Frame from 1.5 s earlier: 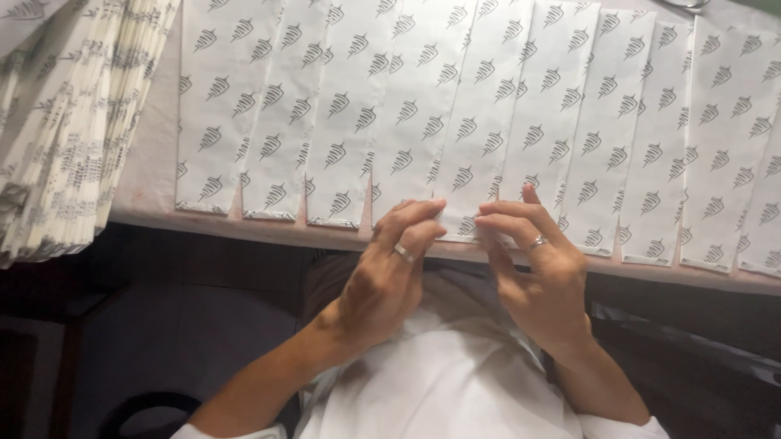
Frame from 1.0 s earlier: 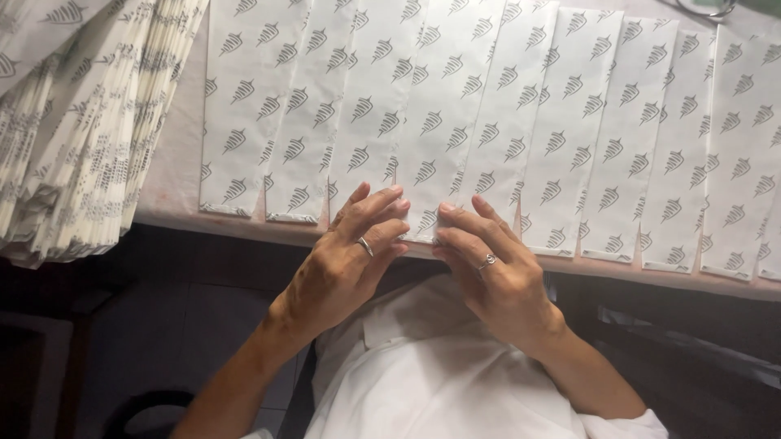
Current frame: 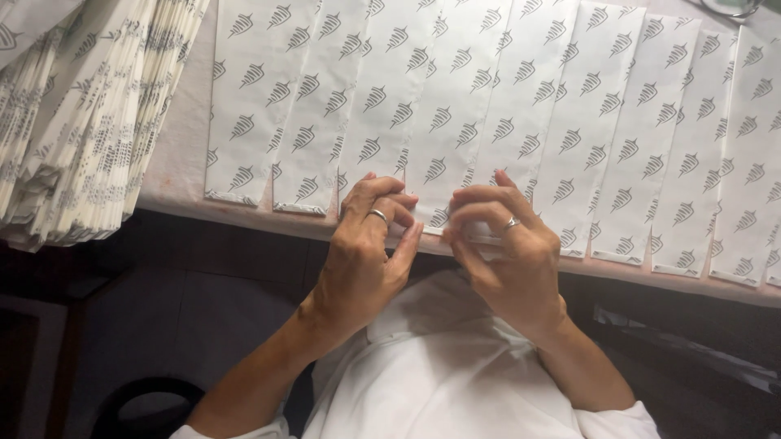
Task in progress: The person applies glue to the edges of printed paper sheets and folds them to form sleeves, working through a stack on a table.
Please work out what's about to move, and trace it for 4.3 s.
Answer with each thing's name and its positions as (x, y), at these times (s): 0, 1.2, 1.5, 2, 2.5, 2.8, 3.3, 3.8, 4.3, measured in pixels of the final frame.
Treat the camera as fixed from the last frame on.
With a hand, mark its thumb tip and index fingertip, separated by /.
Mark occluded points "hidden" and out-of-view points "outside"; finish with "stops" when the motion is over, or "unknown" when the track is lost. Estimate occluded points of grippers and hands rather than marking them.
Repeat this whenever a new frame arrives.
left hand: (419, 221)/(411, 219) (416, 217)/(417, 200) (404, 227)/(422, 205) (349, 227)/(347, 199) (338, 227)/(340, 229) (345, 213)/(338, 219) (339, 204)/(339, 199) (340, 203)/(332, 189) (303, 221)/(280, 199)
right hand: (445, 225)/(454, 230) (452, 218)/(449, 215) (455, 220)/(449, 218) (375, 236)/(372, 211) (385, 232)/(385, 230) (389, 218)/(387, 232) (378, 213)/(376, 213) (388, 210)/(383, 213) (385, 208)/(360, 202)

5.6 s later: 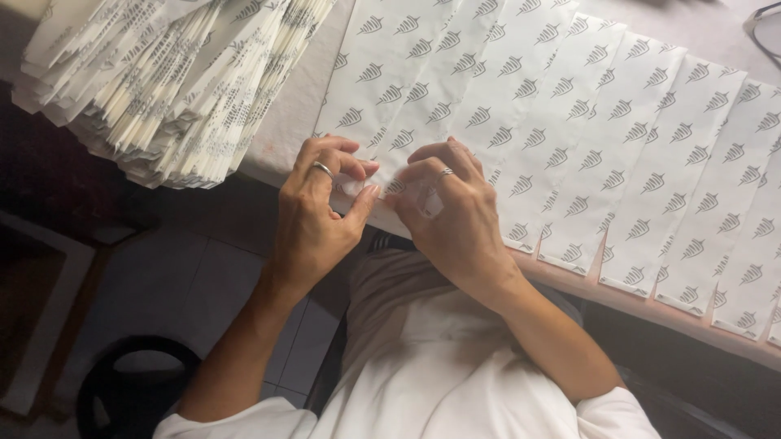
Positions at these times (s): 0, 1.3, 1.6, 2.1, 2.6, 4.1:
white leaf-printed paper sleeve: (366, 67) (361, 77) (361, 79) (358, 82) (361, 83) (376, 71)
left hand: (375, 183)/(360, 183) (312, 181)/(310, 152) (312, 180)/(313, 170) (316, 166)/(312, 170) (316, 162)/(295, 158) (342, 165)/(293, 141)
right hand: (394, 193)/(402, 180) (339, 187)/(338, 179) (348, 187)/(347, 187) (356, 177)/(360, 199) (343, 171)/(345, 157) (387, 206)/(359, 207)

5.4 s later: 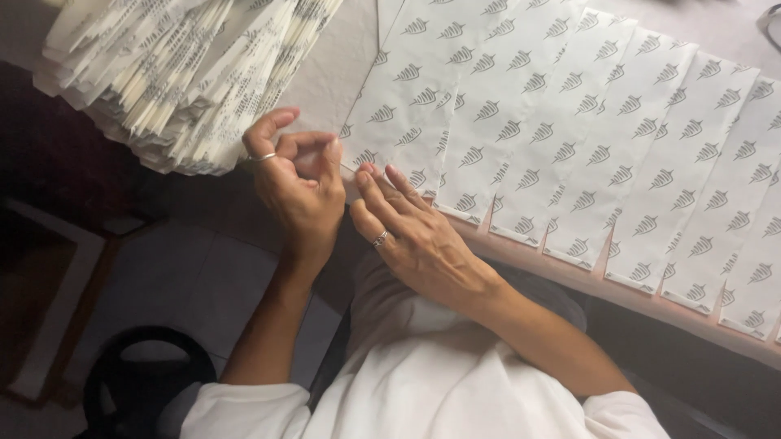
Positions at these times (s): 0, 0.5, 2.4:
white leaf-printed paper sleeve: (397, 79) (400, 82) (412, 72)
white leaf-printed paper sleeve: (437, 95) (437, 95) (429, 81)
left hand: (336, 146)/(293, 120) (335, 134)/(295, 105) (460, 72)/(410, 36)

